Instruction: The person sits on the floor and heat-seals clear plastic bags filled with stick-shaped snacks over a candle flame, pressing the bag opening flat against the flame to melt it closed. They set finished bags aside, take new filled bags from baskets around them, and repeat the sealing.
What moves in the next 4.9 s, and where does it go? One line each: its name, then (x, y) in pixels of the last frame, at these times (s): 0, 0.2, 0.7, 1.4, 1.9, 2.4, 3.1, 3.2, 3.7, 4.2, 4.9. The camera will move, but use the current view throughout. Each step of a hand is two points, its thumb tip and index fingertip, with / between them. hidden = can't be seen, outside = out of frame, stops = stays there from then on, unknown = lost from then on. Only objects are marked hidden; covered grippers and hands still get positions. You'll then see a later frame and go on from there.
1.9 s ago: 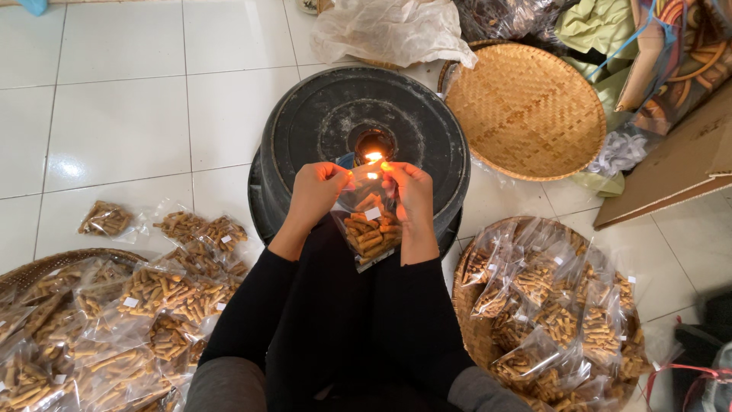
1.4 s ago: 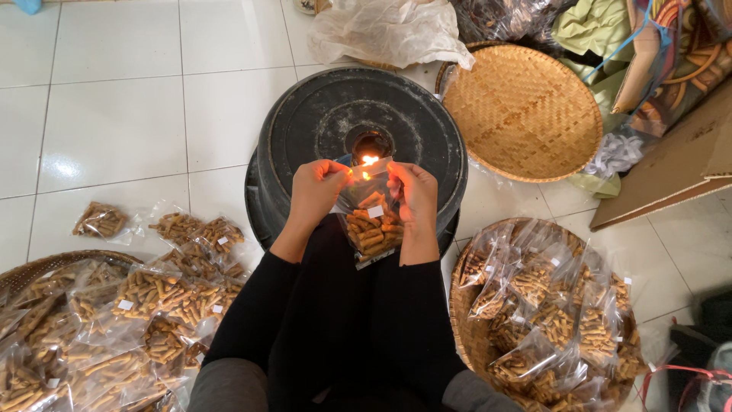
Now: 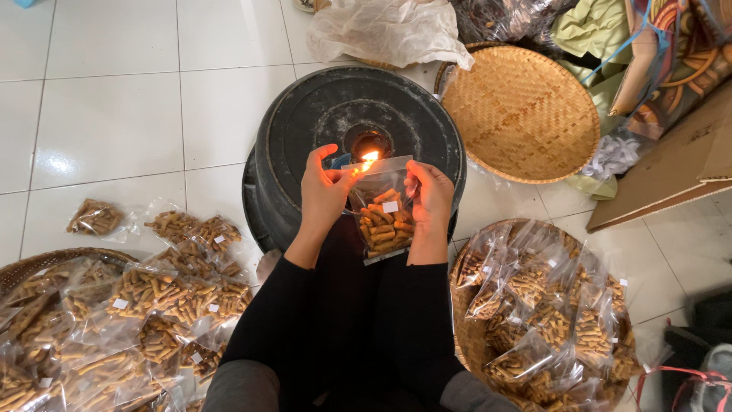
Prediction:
clear bag of stick snacks with white label: (383, 215) (385, 214) (390, 213) (398, 214) (402, 215) (403, 214) (396, 213) (394, 213) (387, 213) (374, 215) (363, 224)
left hand: (355, 174)/(333, 149) (357, 172)/(334, 148) (355, 172)/(338, 150) (366, 172)/(343, 156) (371, 175)/(347, 169) (365, 175)/(345, 172) (355, 176)/(338, 174) (354, 177)/(335, 175) (344, 180)/(326, 177) (329, 188)/(310, 185) (315, 204)/(294, 202)
right hand: (414, 164)/(412, 164) (416, 163)/(415, 164) (423, 163)/(422, 165) (434, 166)/(433, 168) (438, 167)/(436, 169) (438, 163)/(436, 166) (430, 161)/(429, 165) (427, 161)/(426, 164) (417, 158)/(416, 163) (398, 159)/(396, 163) (380, 166)/(379, 169)

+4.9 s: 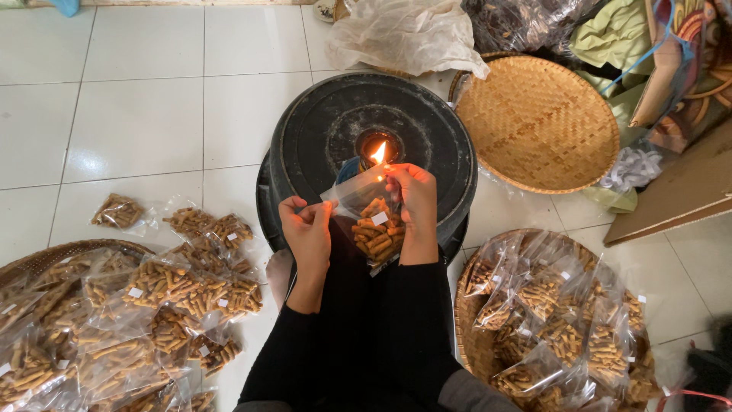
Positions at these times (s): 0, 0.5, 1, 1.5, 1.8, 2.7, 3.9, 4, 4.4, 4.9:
clear bag of stick snacks with white label: (372, 224) (376, 220) (384, 214) (397, 212) (402, 212) (412, 212) (378, 220) (374, 220) (373, 220) (395, 213)
left hand: (326, 203)/(305, 200) (332, 192)/(311, 189) (344, 179)/(325, 175) (359, 173)/(341, 168) (364, 172)/(347, 166) (378, 173)/(356, 168) (332, 191)/(310, 189) (328, 194)/(307, 193) (329, 191)/(307, 188) (360, 170)/(338, 165)
right hand: (391, 168)/(390, 171) (399, 162)/(397, 166) (414, 160)/(412, 163) (430, 160)/(429, 164) (436, 160)/(435, 164) (448, 164)/(448, 166) (400, 161)/(399, 164) (394, 161)/(394, 164) (396, 162)/(395, 166) (430, 159)/(430, 162)

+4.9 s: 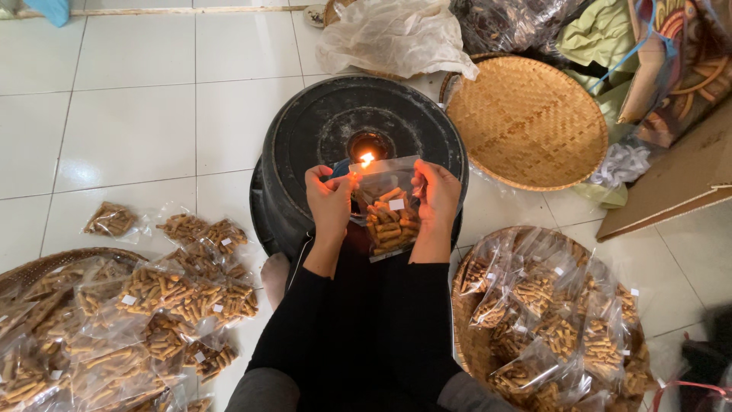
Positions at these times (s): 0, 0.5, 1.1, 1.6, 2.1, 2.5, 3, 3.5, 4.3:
clear bag of stick snacks with white label: (388, 214) (407, 217) (392, 307) (359, 297) (367, 304) (371, 304) (361, 314) (349, 326) (544, 388)
left hand: (352, 173)/(330, 168) (373, 176)/(353, 169) (356, 273)/(328, 269) (344, 267)/(321, 266) (342, 272)/(318, 272) (344, 278)/(320, 278) (336, 288)/(314, 281) (332, 292)/(333, 286) (109, 312)/(114, 314)
right hand: (421, 160)/(421, 163) (446, 169)/(445, 173) (443, 272)/(441, 273) (350, 289)/(365, 250) (382, 276)/(391, 249) (393, 273)/(409, 247) (378, 285)/(382, 278) (390, 281)/(384, 283) (543, 359)/(570, 375)

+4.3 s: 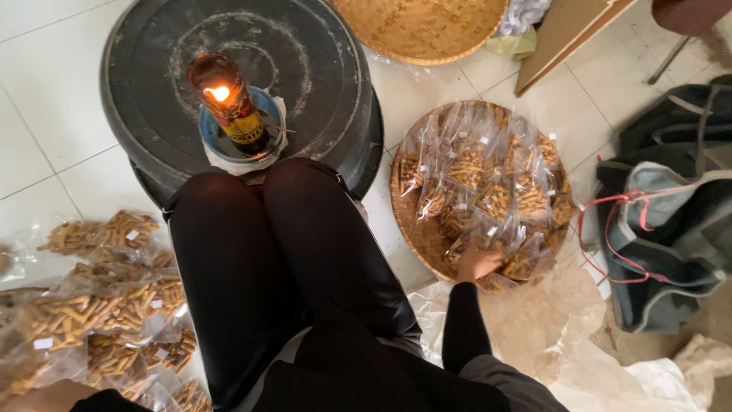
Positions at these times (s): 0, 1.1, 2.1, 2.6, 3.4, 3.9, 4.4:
clear bag of stick snacks with white label: (485, 250) (473, 296) (473, 296) (473, 296) hidden hidden hidden
clear bag of stick snacks: hidden (325, 241) (301, 227) (281, 231) (278, 224) (285, 212) (299, 214)
left hand: (2, 361)/(13, 359) (288, 238)/(282, 195) (265, 199)/(294, 187) (227, 203)/(231, 200) (237, 189)/(229, 184) (236, 176)/(235, 163) (264, 165)/(271, 163)
right hand: (479, 226)/(503, 231) (358, 235)/(313, 195) (310, 177)/(303, 179) (308, 176)/(309, 172) (293, 170)/(294, 166) (291, 150)/(300, 160) (298, 151)/(308, 160)

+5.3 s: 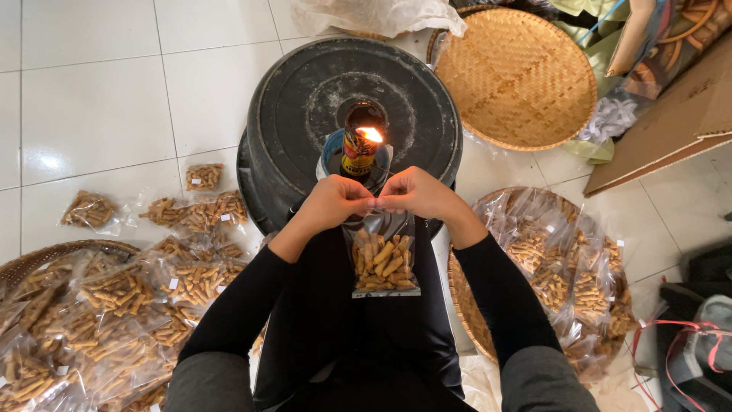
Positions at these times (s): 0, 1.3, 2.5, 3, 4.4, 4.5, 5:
clear bag of stick snacks: (383, 254) (362, 321) (359, 296) (366, 271) (343, 215) stops
left hand: (373, 203)/(372, 205) (353, 301)/(346, 295) (359, 256)/(354, 237) (373, 222)/(371, 223) (343, 150)/(341, 153) stops
right hand: (380, 203)/(383, 207) (371, 286)/(373, 287) (372, 249)/(383, 248) (400, 203)/(391, 211) (369, 153)/(364, 151) (370, 153)/(365, 152) (374, 152)/(371, 154)

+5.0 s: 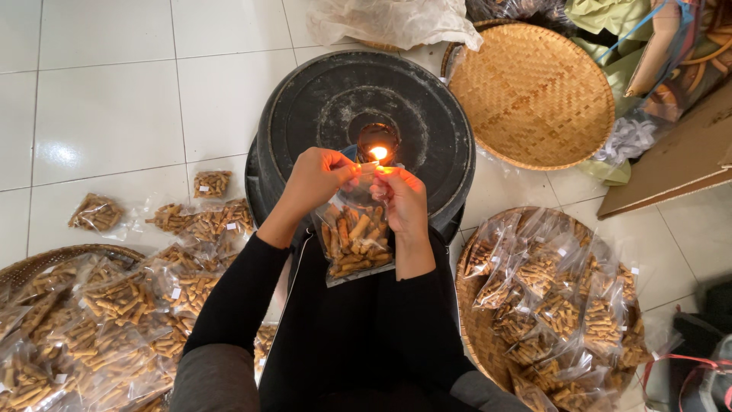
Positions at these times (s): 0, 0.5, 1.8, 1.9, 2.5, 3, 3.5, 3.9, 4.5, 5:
clear bag of stick snacks: (356, 231) (360, 229) (367, 229) (368, 230) (370, 231) (374, 226) (376, 224) (379, 223) (386, 219) (392, 218)
left hand: (353, 168)/(354, 173) (356, 167)/(359, 172) (355, 167)/(353, 176) (354, 170)/(352, 179) (352, 171)/(350, 180) (355, 168)/(353, 177) (356, 166)/(353, 171) (355, 165)/(355, 161) (357, 165)/(351, 149) (360, 166)/(352, 147)
right hand: (385, 171)/(381, 173) (388, 169)/(386, 174) (394, 164)/(390, 167) (393, 166)/(389, 170) (395, 165)/(391, 169) (402, 163)/(398, 167) (406, 161)/(403, 164) (409, 160)/(407, 165) (416, 159)/(414, 163) (424, 158)/(423, 160)

